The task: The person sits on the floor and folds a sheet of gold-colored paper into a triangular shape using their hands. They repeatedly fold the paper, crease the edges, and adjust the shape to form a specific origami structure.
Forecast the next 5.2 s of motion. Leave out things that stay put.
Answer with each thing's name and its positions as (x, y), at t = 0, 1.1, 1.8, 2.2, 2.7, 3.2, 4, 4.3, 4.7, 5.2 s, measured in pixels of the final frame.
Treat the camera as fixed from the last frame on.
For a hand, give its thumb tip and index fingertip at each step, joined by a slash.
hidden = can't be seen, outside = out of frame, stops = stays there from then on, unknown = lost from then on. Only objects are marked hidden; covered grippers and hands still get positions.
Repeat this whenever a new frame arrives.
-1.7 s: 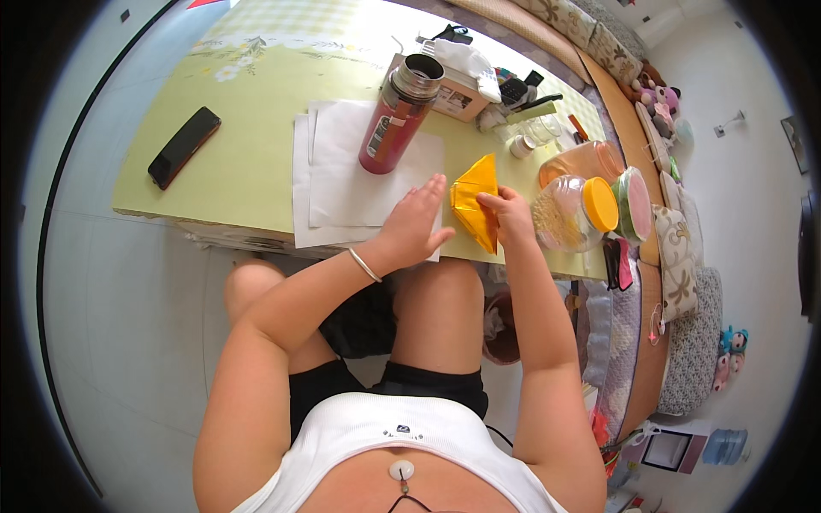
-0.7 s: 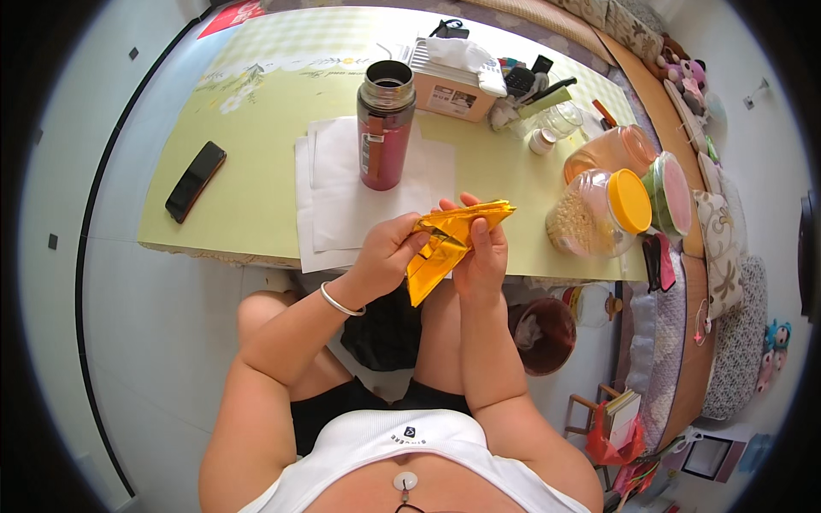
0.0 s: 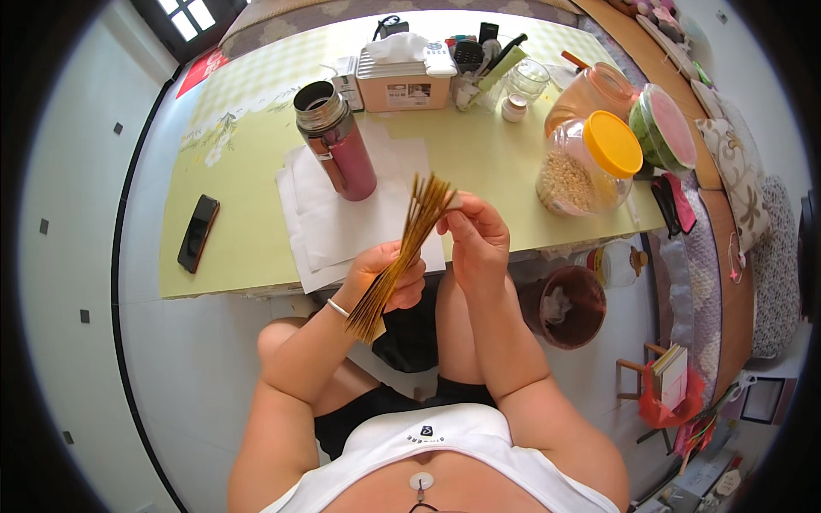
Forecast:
stack of folded gold papers: (404, 256) (435, 227) (416, 218) (415, 216) (404, 216) (419, 235) (434, 270) (436, 273) (425, 256) (449, 247)
left hand: (392, 246)/(400, 263) (396, 245)/(417, 230) (355, 221)/(359, 208) (356, 221)/(364, 195) (361, 224)/(371, 199) (389, 246)/(394, 236) (421, 266)/(439, 257) (427, 272)/(444, 261) (416, 260)/(418, 252) (410, 257)/(417, 238)
right hand: (457, 219)/(452, 200) (499, 196)/(491, 183) (476, 196)/(474, 188) (461, 212)/(458, 194) (466, 214)/(459, 205) (438, 235)/(433, 208) (480, 215)/(415, 201) (470, 212)/(410, 214) (448, 228)/(443, 197) (480, 248)/(472, 229)

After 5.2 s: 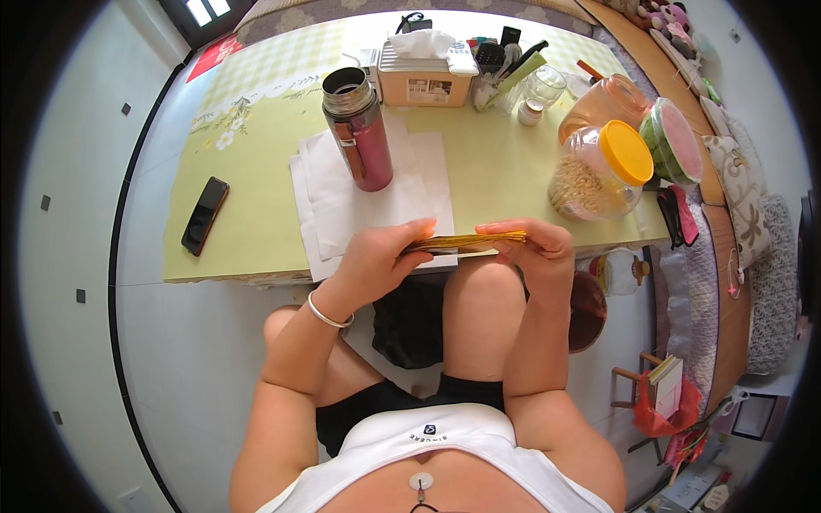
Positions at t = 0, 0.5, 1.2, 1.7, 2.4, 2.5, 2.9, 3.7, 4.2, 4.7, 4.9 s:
stack of folded gold papers: (464, 241) (462, 203) (470, 185) (464, 186) (452, 210) (453, 211) (451, 215) (455, 215) (450, 215) (448, 218) (443, 218)
left hand: (425, 249)/(433, 231) (419, 222)/(426, 205) (418, 211)/(425, 218) (426, 214)/(412, 200) (424, 228)/(413, 218) (425, 229)/(414, 220) (427, 235)/(416, 224) (425, 239)/(417, 231) (422, 236)/(417, 225) stops
right hand: (495, 243)/(489, 224) (511, 206)/(508, 182) (496, 188)/(489, 178) (499, 192)/(493, 177) (502, 211)/(497, 189) (503, 212)/(499, 189) (502, 216)/(502, 195) (507, 216)/(505, 195) (503, 219)/(501, 198) (500, 220)/(501, 199) (496, 223)/(495, 203)

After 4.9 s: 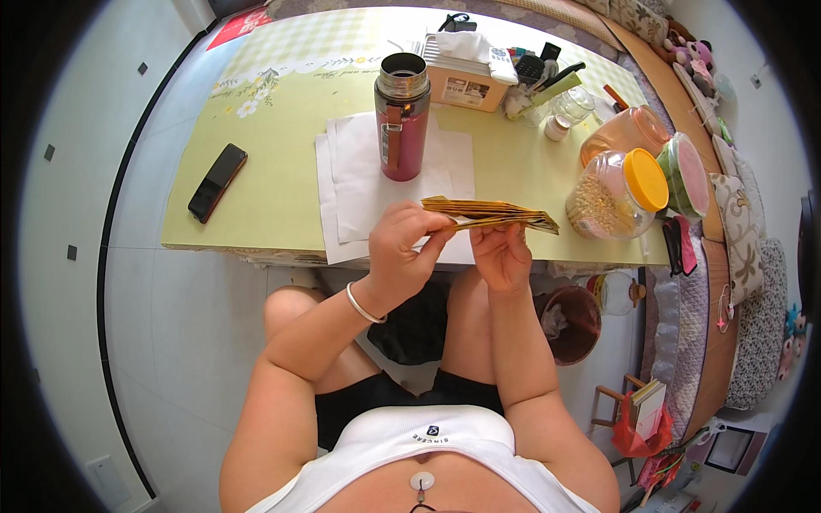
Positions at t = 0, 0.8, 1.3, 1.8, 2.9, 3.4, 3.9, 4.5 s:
stack of folded gold papers: (490, 214) (493, 210) (511, 196) (514, 159) (513, 161) (511, 175) stops
pink metal thermos: (403, 121) (403, 121) (403, 121) (403, 121) (403, 121) (400, 118) (520, 99) (507, 96)
left hand: (445, 230)/(445, 221) (441, 216)/(439, 189) (449, 220)/(446, 206) (442, 220)/(439, 212) (385, 188)/(383, 187) (386, 212)/(376, 200) (393, 214)/(378, 203) (388, 229)/(375, 206)
right hand: (518, 228)/(520, 208) (514, 224)/(518, 210) (514, 200)/(509, 194) (520, 156)/(520, 162) (485, 174)/(521, 131) (387, 160)/(412, 120) (487, 121)/(523, 106) (473, 191)/(480, 160)

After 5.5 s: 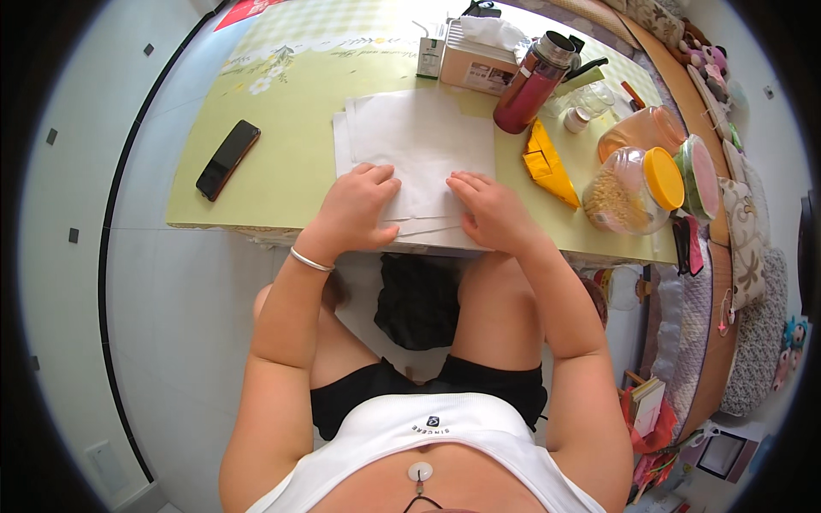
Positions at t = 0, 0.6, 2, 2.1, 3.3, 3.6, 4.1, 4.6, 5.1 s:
gold foil sheet with white back: (410, 153) (410, 153) (416, 155) (417, 153) (418, 174) stops
left hand: (389, 220)/(397, 182) (383, 197)/(391, 188) (380, 204)/(393, 194) (382, 209)/(395, 197) (370, 181)/(358, 163) (371, 190)/(362, 160) (373, 190)/(375, 174) (396, 200)/(413, 183) (432, 241)/(420, 187)
right hand: (466, 212)/(452, 182) (450, 212)/(444, 165) (479, 222)/(461, 198) (477, 217)/(459, 193) (462, 168)/(475, 178) (461, 168)/(476, 179) (462, 168)/(476, 178) (464, 170)/(481, 167) (469, 165)/(483, 159)

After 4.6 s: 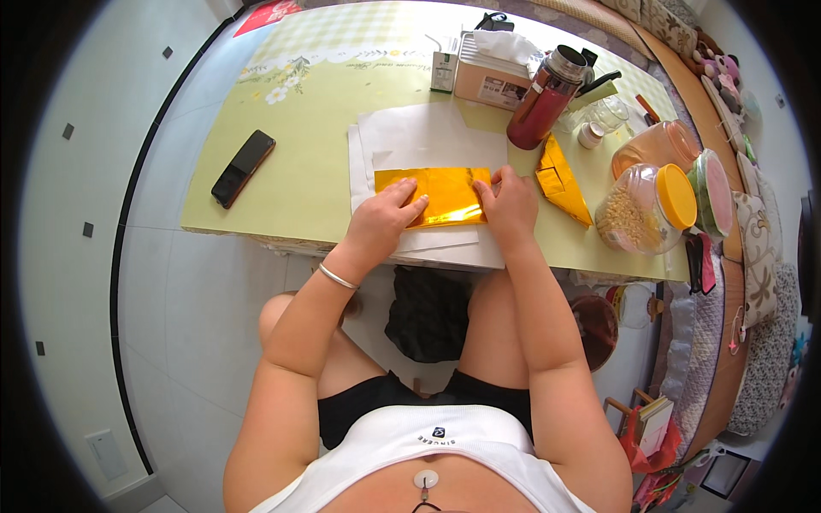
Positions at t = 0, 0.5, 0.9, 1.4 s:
left hand: (408, 215)/(425, 198) (442, 256)/(432, 203) unknown
right hand: (477, 186)/(494, 183) (482, 181)/(496, 175) (476, 186)/(483, 172) (474, 190)/(484, 156)

